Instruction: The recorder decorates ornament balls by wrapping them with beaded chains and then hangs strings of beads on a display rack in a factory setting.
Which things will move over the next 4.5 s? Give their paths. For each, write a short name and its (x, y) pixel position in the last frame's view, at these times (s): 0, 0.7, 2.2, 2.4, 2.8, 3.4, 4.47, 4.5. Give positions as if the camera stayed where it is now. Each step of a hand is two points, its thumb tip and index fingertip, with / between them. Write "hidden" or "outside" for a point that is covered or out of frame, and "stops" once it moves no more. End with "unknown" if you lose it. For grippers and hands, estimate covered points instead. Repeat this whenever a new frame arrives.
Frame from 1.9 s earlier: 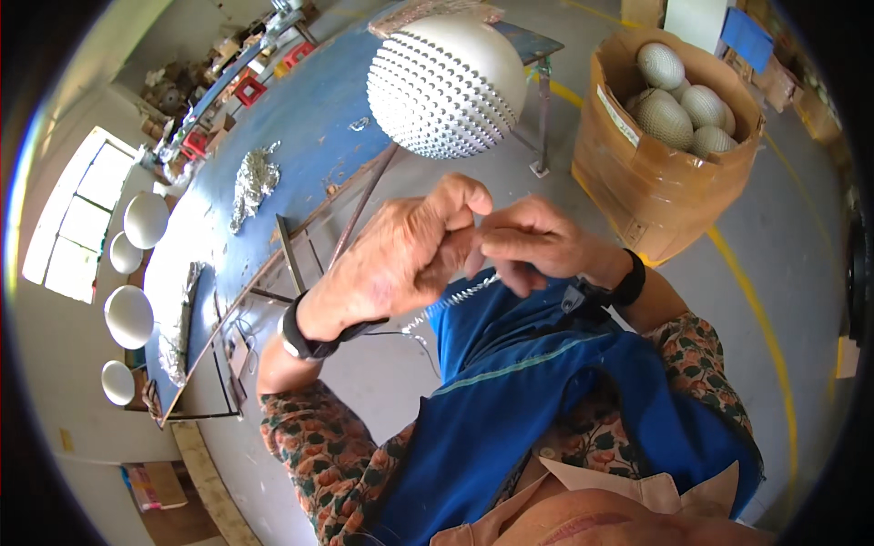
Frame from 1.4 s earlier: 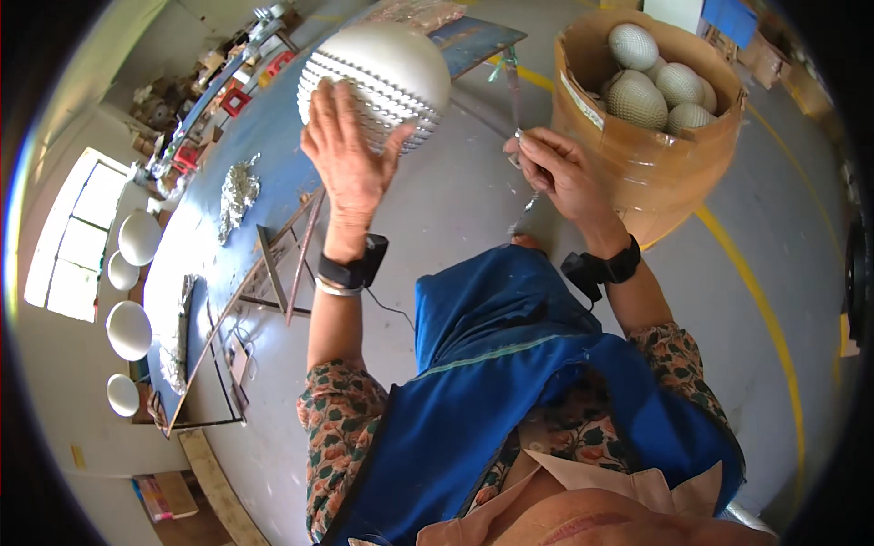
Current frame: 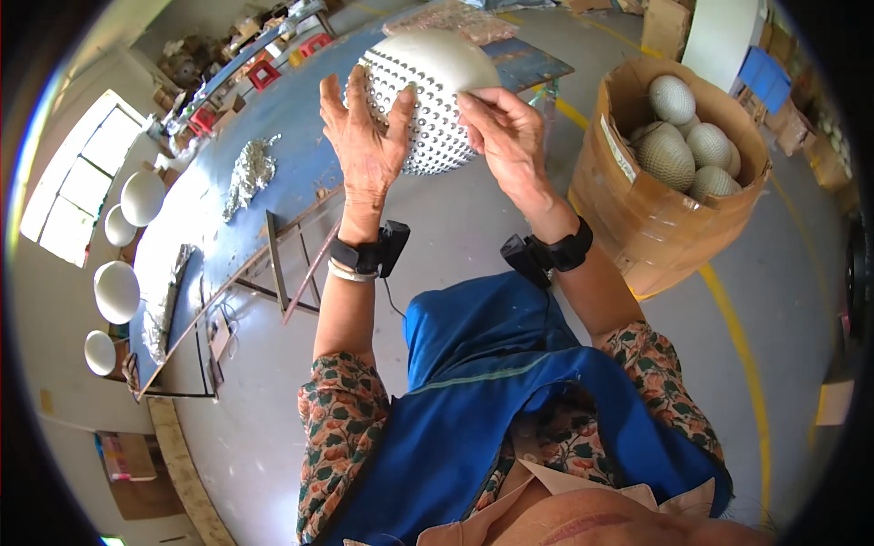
silver bead chain: hidden (501, 203) (524, 202) (521, 204) (535, 199) (523, 197) stops
left hand: (414, 98)/(360, 70) (448, 115)/(386, 78) (472, 121)/(380, 76) (459, 107)/(370, 73) (452, 104)/(367, 73) (468, 126)/(372, 80) (458, 120)/(367, 73) (457, 119)/(366, 74)
right hand: (465, 101)/(461, 98) (490, 117)/(486, 115) (494, 118)/(505, 133) (507, 132)/(509, 155) (509, 165)/(516, 168) (501, 138)/(488, 153) (506, 137)/(498, 155) (508, 136)/(498, 155)

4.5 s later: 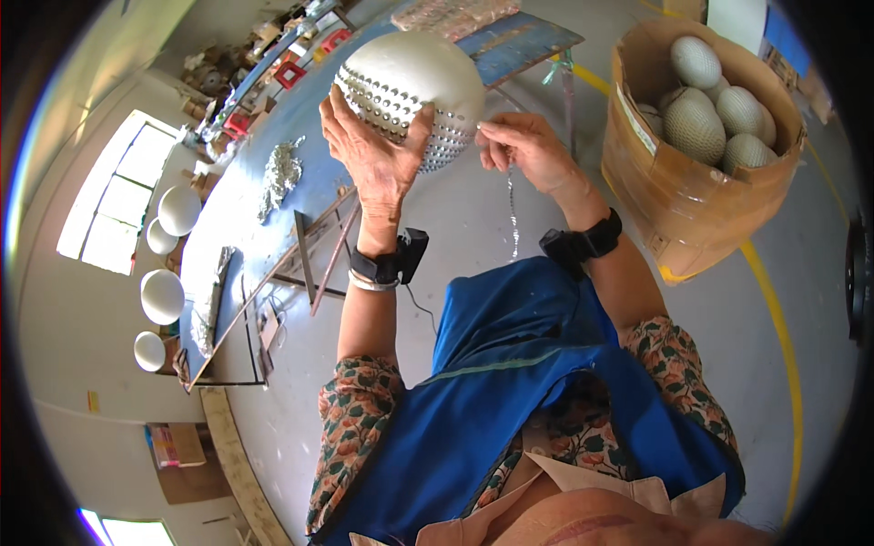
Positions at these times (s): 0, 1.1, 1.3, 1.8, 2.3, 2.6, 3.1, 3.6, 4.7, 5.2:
silver bead chain: (511, 180) (497, 185) (502, 198) (509, 165) (513, 185) (494, 126) (547, 156) (559, 141) (492, 170) (485, 160)
left hand: (434, 115)/(336, 88) (433, 102)/(341, 83) (436, 100)/(345, 82) (432, 97)/(349, 74) (437, 106)/(351, 73) (431, 101)/(350, 71) (440, 102)/(349, 64) (444, 103)/(353, 68) (446, 113)/(354, 73) (446, 114)/(355, 75)
right hand: (487, 125)/(481, 145) (450, 129)/(457, 110) (453, 119)/(460, 112) (464, 114)/(469, 126) (456, 122)/(463, 119) (484, 131)/(484, 108) (589, 195)/(587, 205) (641, 189)/(639, 177) (486, 197)/(486, 182) (458, 148)/(468, 121)

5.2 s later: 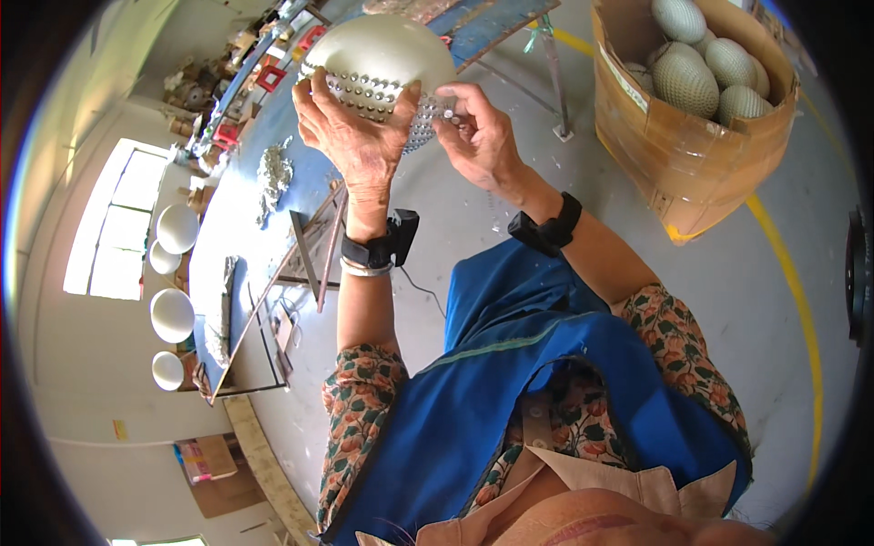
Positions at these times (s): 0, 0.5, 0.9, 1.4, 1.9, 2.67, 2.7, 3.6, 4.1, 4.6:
large white ball half covered in silver beads: (378, 87) (381, 87) (383, 87) (397, 90) (393, 91) (392, 88) (392, 88) (386, 88) stops
silver bead chain: (467, 136) (437, 99) (481, 160) (455, 104) (515, 146) (474, 109) (477, 110) (490, 180) (483, 106) (506, 143)
left hand: (419, 95)/(320, 71) (421, 95)/(327, 70) (420, 95)/(328, 70) (406, 88)/(325, 68) (385, 80)/(307, 67) (386, 80)/(334, 64) (395, 83)/(335, 64) (414, 96)/(337, 63) (402, 87)/(310, 63) (395, 88)/(307, 67)
right hand: (438, 128)/(444, 99) (439, 107)/(440, 94) (438, 100)/(444, 105) (459, 105)/(461, 112) (478, 100)/(479, 119) (469, 109)/(473, 102) (467, 110)/(470, 102) (467, 106)/(465, 95) (495, 106)/(490, 94) (492, 110)/(481, 117)

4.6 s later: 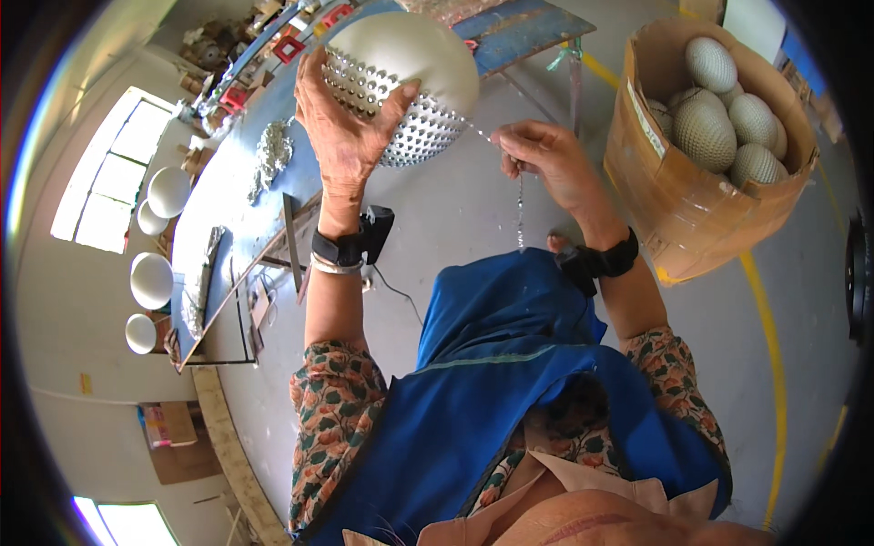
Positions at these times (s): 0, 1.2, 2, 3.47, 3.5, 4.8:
large white ball half covered in silver beads: (399, 89) (404, 93) (407, 97) (417, 98) stops
silver bead chain: (518, 171) (497, 131) (513, 162) (498, 142) (498, 142) (487, 141)
left hand: (415, 94)/(326, 54) (361, 84)/(331, 73) (357, 79)/(326, 80) (355, 85)/(339, 87) (354, 86)/(338, 87) (333, 74)/(327, 88)
right hand: (511, 135)/(498, 139) (512, 138)/(510, 144) (502, 150)/(505, 156) (516, 155)/(511, 158) (515, 153)/(509, 159) (496, 146)/(490, 156)

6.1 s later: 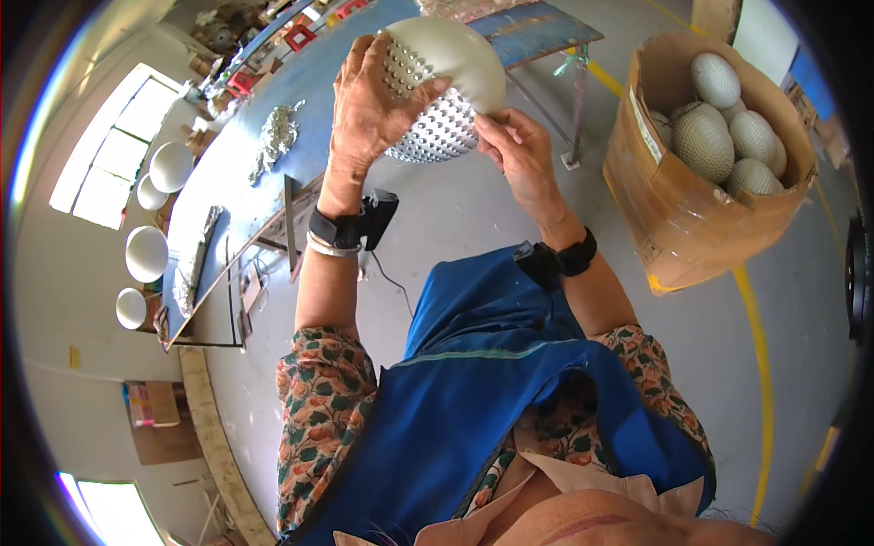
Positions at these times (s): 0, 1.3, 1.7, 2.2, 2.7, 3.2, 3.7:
large white ball half covered in silver beads: (430, 90) (402, 89) (403, 92) (421, 99) (440, 92) (448, 91) (449, 92)
silver bead chain: (481, 120) (497, 94) (494, 113) (512, 126) (529, 138) (524, 154) (519, 133)
left hand: (446, 88)/(390, 41) (458, 79)/(371, 23) (457, 78)/(373, 24) (475, 86)/(399, 30) (492, 87)/(420, 26) (491, 99)/(418, 30) (472, 100)/(401, 30)
right hand: (478, 120)/(475, 132) (485, 99)/(492, 89) (478, 107)/(470, 91) (513, 109)/(488, 89) (501, 95)/(505, 102) (497, 103)/(502, 112) (528, 140)/(520, 143)

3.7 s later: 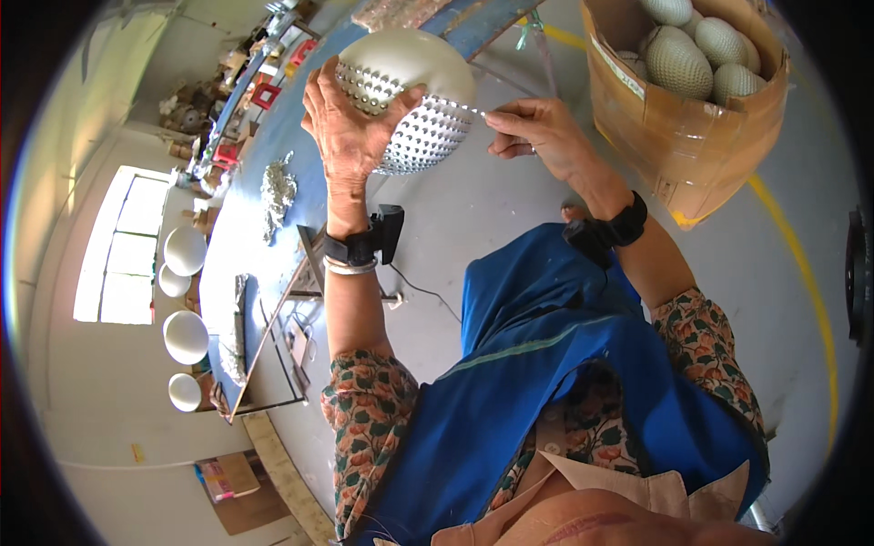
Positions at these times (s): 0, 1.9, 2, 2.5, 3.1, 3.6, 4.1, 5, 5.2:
silver bead chain: (482, 115) (501, 129) (507, 134) (503, 121) (484, 160) (490, 122) (471, 127) (481, 127) (463, 124)
left hand: (424, 100)/(335, 61) (405, 96)/(322, 62) (410, 99)/(330, 62) (407, 100)/(329, 67) (425, 107)/(345, 69) (416, 96)/(350, 67) (409, 93)/(331, 67) (379, 88)/(311, 76) (376, 88)/(308, 77)
right hand: (492, 118)/(488, 123) (537, 139)/(535, 131) (533, 144)/(531, 135) (542, 137)/(542, 125) (495, 125)/(482, 151) (497, 128)/(497, 126) (477, 138)/(477, 117) (473, 128)/(472, 114) (474, 135)/(468, 118)

